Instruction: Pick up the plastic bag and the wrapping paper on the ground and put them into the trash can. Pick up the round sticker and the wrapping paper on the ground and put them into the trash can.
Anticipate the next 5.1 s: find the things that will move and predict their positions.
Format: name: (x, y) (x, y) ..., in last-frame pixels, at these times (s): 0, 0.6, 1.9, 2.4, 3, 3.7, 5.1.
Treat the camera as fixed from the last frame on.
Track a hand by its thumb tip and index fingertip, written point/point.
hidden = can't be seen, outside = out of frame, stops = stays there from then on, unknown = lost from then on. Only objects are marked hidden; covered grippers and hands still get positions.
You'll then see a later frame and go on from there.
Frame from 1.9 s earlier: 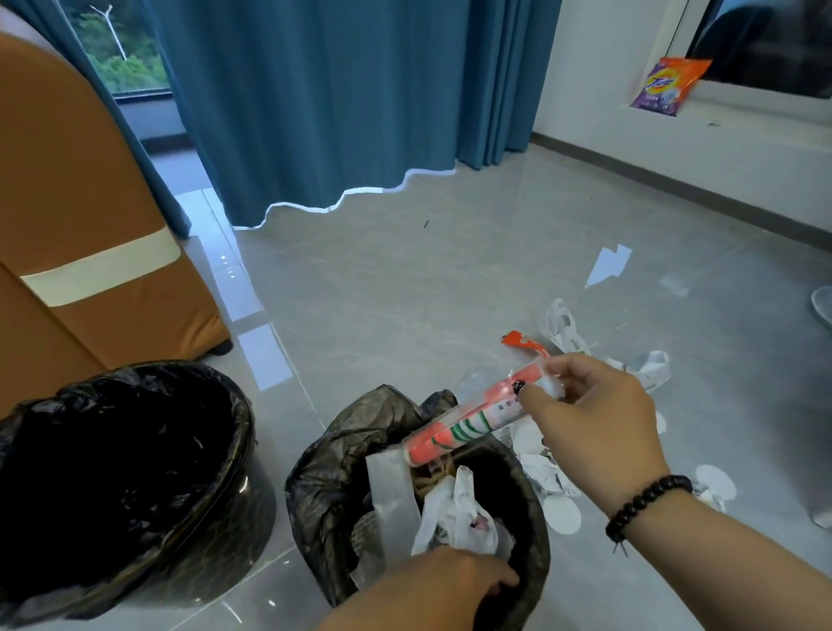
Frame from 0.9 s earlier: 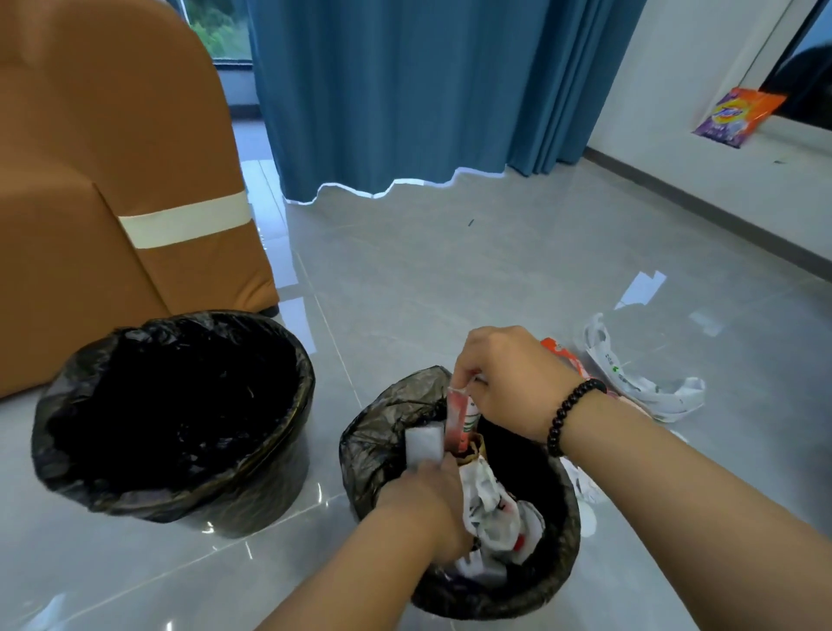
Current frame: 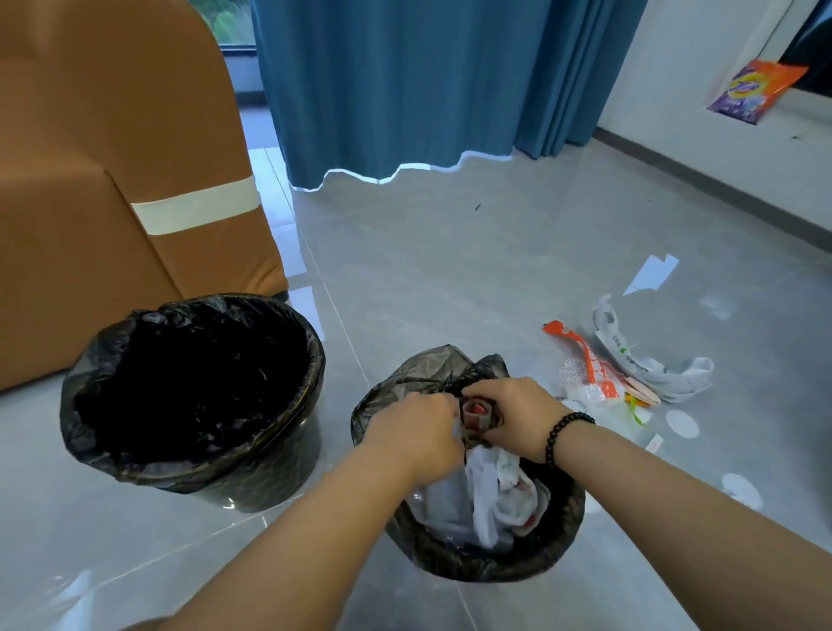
rolled red and clear wrapper: (477, 414) (509, 269) stops
small trash can with black liner: (468, 468) (494, 454) (494, 288) stops
round printed sticker: hidden hidden hidden hidden hidden (555, 317) (464, 313)
round white sticker: hidden hidden hidden hidden (579, 370) (629, 298) (539, 302)
left hand: (454, 431)/(454, 407) (445, 422)/(422, 374) (524, 359)/(527, 363) (518, 322)/(517, 323) (572, 295)/(565, 287) (574, 288)/(577, 280) (578, 317)/(584, 313)
right hand: (484, 423)/(460, 395) (541, 526)/(540, 504) (582, 337)/(572, 330) (555, 428)/(539, 389) (584, 371)/(581, 369) (619, 292)/(611, 287) (620, 372)/(616, 368)

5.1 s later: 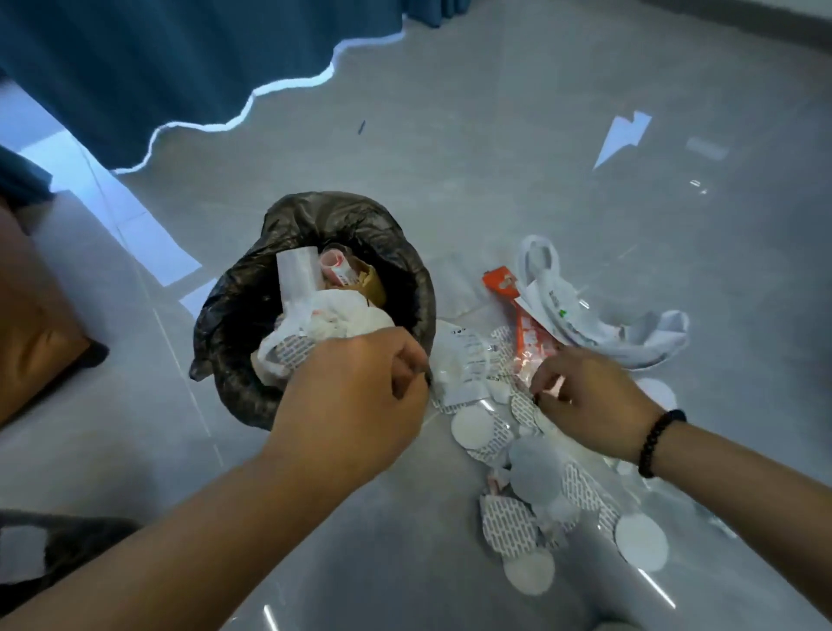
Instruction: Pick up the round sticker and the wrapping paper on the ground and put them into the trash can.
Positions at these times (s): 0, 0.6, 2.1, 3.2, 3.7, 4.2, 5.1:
small stack of printed round stickers: hidden (510, 509) (320, 332) (268, 327) stops
handful of white and printed round stickers: hidden (520, 463) (451, 396) (444, 355) (388, 288) (392, 291) (398, 295)
crumpled white paper with green scrap: hidden (547, 521) (389, 381) (390, 381) (391, 381) (382, 318) (503, 408)
left hand: (422, 369)/(431, 361) (541, 530)/(502, 471) (363, 372)/(338, 309) (410, 397)/(405, 344) (396, 379)/(401, 353) (354, 306)/(364, 297) (506, 412)/(496, 376)
right hand: (538, 397)/(530, 396) (524, 486)/(508, 417) (447, 401)/(421, 362) (443, 351)/(440, 324) (377, 274)/(363, 232) (430, 321)/(423, 287) (502, 391)/(503, 384)

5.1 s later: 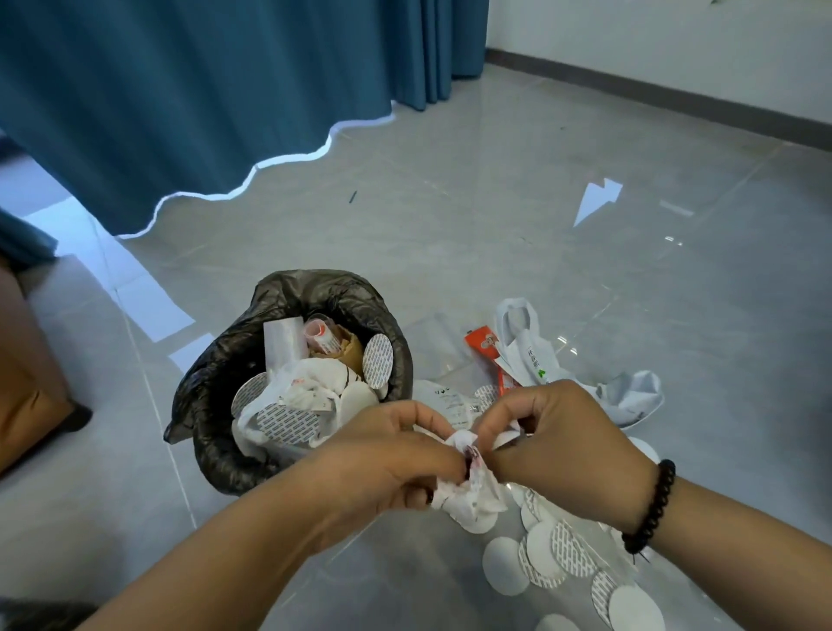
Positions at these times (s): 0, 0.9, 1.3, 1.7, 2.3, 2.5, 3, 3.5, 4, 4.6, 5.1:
crumpled white paper with green scrap: (468, 481) (461, 408) (459, 424) (445, 468) (284, 430) (293, 434) (288, 447) stops
large bunch of round stickers: (554, 550) (554, 550) (554, 550) (554, 550) hidden hidden hidden (545, 546) (557, 524) (524, 499) (454, 471)
left hand: (471, 486)/(464, 448) (455, 422)/(465, 383) (457, 446)/(475, 409) (433, 470)/(462, 455) (287, 423)/(284, 403) (291, 434)/(295, 406) (441, 496)/(461, 493) (443, 491)/(472, 479) (461, 543)/(482, 509) (484, 512)/(472, 452) (406, 446)/(422, 431)
right hand: (471, 463)/(468, 457) (502, 434)/(486, 403) (463, 466)/(479, 437) (448, 498)/(445, 443) (414, 498)/(397, 473) (445, 507)/(428, 490) (507, 579)/(503, 507) (542, 583)/(526, 505) (569, 590)/(568, 563) (537, 493)/(552, 477) (492, 461)/(487, 432)

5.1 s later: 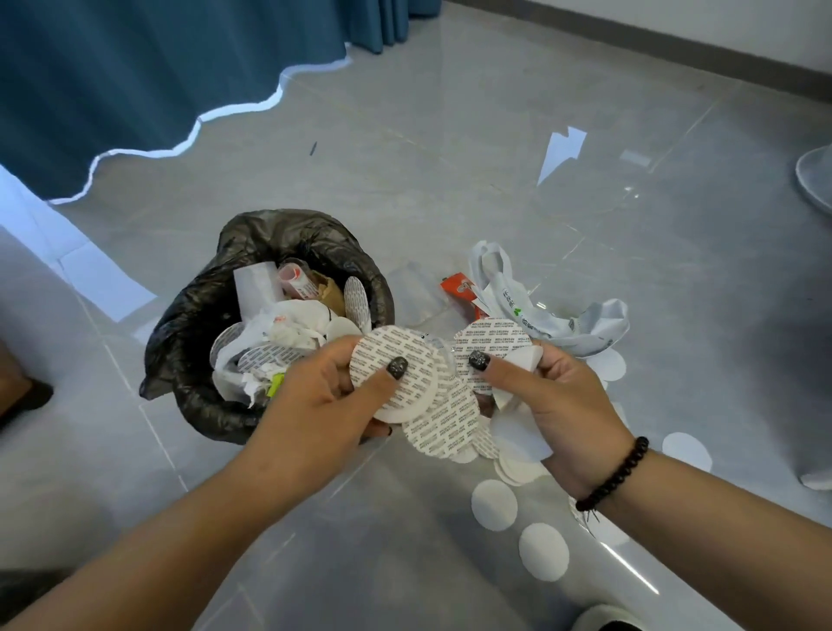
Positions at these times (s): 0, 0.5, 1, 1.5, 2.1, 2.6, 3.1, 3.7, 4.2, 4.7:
large bunch of round stickers: (445, 388) (248, 318) (245, 313) (231, 339) (232, 326) (283, 320) (279, 326) stops
white packaging bag with green logo: (539, 315) (539, 315) (539, 315) (539, 315) (539, 315) (539, 315) (540, 307) (546, 335) (536, 416) (502, 408)
pink face mask: hidden hidden hidden hidden hidden hidden (535, 349) (513, 264) (497, 326) (411, 300)
left hand: (396, 369)/(410, 353) (211, 315)/(217, 311) (178, 325)/(190, 312) (158, 339)/(154, 329) (180, 309)/(185, 303) (236, 288)/(214, 275) (334, 295)/(342, 259) (470, 345)/(470, 286) (543, 430)/(455, 294) (398, 336)/(399, 315)
right hand: (480, 376)/(473, 355) (296, 304)/(331, 297) (279, 252)/(298, 258) (282, 348)/(276, 275) (324, 336)/(307, 319) (419, 315)/(401, 308) (545, 352)/(554, 317) (533, 276)/(527, 293) (520, 350)/(488, 361) (489, 358)/(468, 372)

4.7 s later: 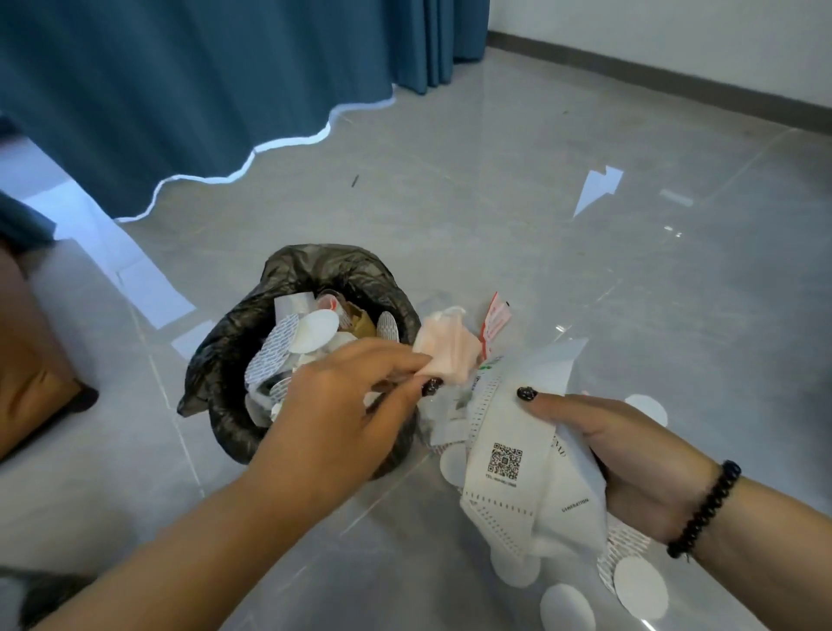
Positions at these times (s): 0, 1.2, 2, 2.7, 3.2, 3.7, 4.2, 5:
white packaging bag with green logo: (533, 462) (565, 464) (572, 449) (544, 461) (533, 462) (528, 462) (504, 438) (437, 404)
pink face mask: (446, 346) (376, 369) stops
left hand: (431, 381)/(433, 358) (488, 473)/(562, 426) (510, 444)/(504, 377) (461, 395)/(574, 437) (526, 475)/(510, 405) (519, 421)/(521, 402) (488, 454)/(479, 386) (424, 440)/(430, 356)
right hand: (522, 409)/(498, 418) (556, 388)/(510, 396) (606, 453)/(542, 397) (574, 449)/(546, 406) (573, 486)/(547, 359) (550, 460)/(544, 408) (557, 486)/(521, 360) (478, 428)/(474, 356)

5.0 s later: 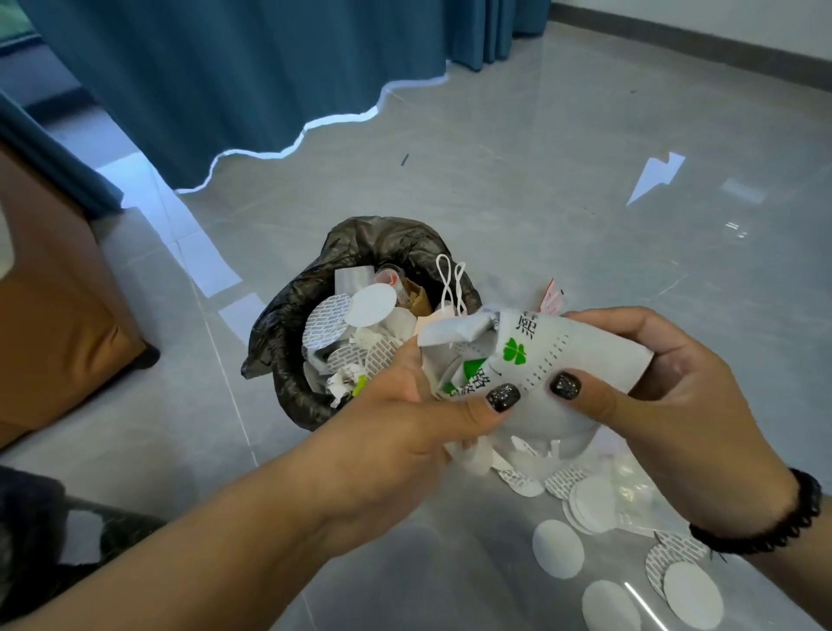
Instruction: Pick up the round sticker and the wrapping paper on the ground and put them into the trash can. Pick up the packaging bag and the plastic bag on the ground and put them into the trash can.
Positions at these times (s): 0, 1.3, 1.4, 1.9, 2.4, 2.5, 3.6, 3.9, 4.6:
white packaging bag with green logo: (533, 377) (399, 364) (394, 367) (384, 356) (362, 350) stops
orange-red and clear plastic wrapper: (551, 299) (551, 299) (551, 299) (551, 299) (551, 299) (551, 299) (581, 366) (593, 425) (573, 428)
left hand: (505, 416)/(505, 333) (389, 366)/(378, 327) (381, 369)/(377, 338) (371, 352)/(356, 308) (537, 422)/(567, 388) (556, 447)/(580, 420) (586, 414)/(611, 401) (544, 479)/(575, 446) (537, 507)/(549, 469)
right hand: (584, 405)/(563, 333) (472, 429)/(448, 371) (473, 432)/(449, 370) (479, 415)/(452, 357) (594, 460)/(589, 404) (610, 473)/(606, 418) (660, 492)/(648, 470) (617, 437)/(582, 472) (578, 416)/(587, 397)

